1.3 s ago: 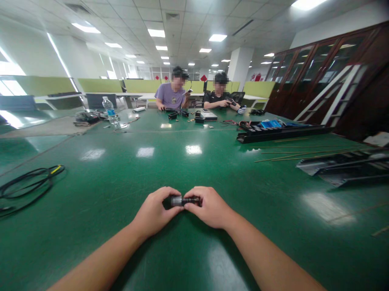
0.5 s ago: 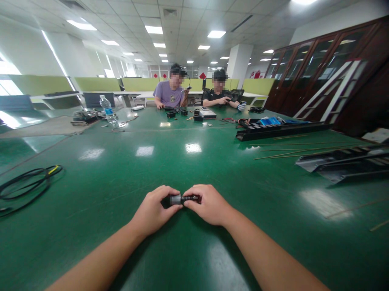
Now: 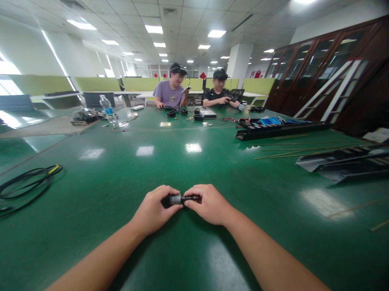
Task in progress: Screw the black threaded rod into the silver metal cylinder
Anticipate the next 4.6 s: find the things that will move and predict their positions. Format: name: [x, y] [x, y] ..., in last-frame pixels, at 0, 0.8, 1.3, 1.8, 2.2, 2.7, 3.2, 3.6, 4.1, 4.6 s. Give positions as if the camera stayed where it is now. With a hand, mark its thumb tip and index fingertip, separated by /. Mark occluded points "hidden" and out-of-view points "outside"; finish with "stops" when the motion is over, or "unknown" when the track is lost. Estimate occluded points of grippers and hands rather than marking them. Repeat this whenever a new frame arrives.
black threaded rod piece: [191, 197] [192, 198] [193, 198] [195, 197] [195, 196] [197, 195] [198, 194] stops
right hand: [187, 203]/[183, 200] [188, 202]/[184, 202] [188, 202]/[186, 201] [188, 202]/[187, 201] [189, 200]/[187, 200] [191, 198]/[189, 198] [192, 198]/[190, 197] stops

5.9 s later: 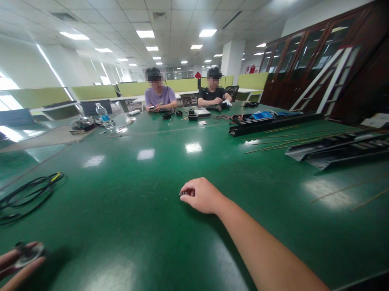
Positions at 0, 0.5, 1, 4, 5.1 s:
silver metal cylinder with black shaft: hidden hidden hidden [103, 216] [167, 201]
black threaded rod piece: [185, 193] [185, 193] [179, 206] hidden [183, 197]
right hand: [183, 197]/[180, 196] [182, 198]/[179, 197] [178, 216]/[174, 210] [181, 208]/[180, 202] [179, 206]/[176, 198]

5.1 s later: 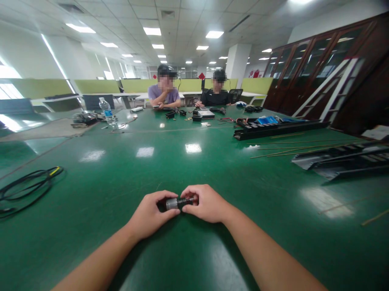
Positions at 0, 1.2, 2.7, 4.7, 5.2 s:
silver metal cylinder with black shaft: [172, 204] [173, 202] [171, 199] [93, 194] hidden
black threaded rod piece: [189, 200] [190, 200] [193, 197] [198, 193] [197, 198]
left hand: [178, 210]/[180, 200] [180, 207]/[181, 199] [177, 204]/[178, 197] [115, 194]/[115, 183] unknown
right hand: [185, 210]/[182, 202] [183, 205]/[181, 204] [186, 203]/[183, 203] [194, 200]/[193, 198] [191, 206]/[190, 203]

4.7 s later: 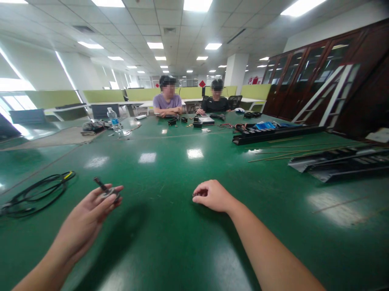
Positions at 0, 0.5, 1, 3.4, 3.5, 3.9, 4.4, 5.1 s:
silver metal cylinder with black shaft: [108, 192] hidden hidden [75, 230] [150, 202] [181, 197] stops
black threaded rod piece: [198, 194] [197, 198] [189, 209] hidden hidden [195, 194] stops
right hand: [194, 200]/[193, 199] [192, 205]/[191, 203] [189, 217]/[185, 211] [193, 216]/[186, 203] [195, 213]/[187, 195] [195, 210]/[191, 197] [193, 207]/[188, 198] [192, 205]/[187, 200]

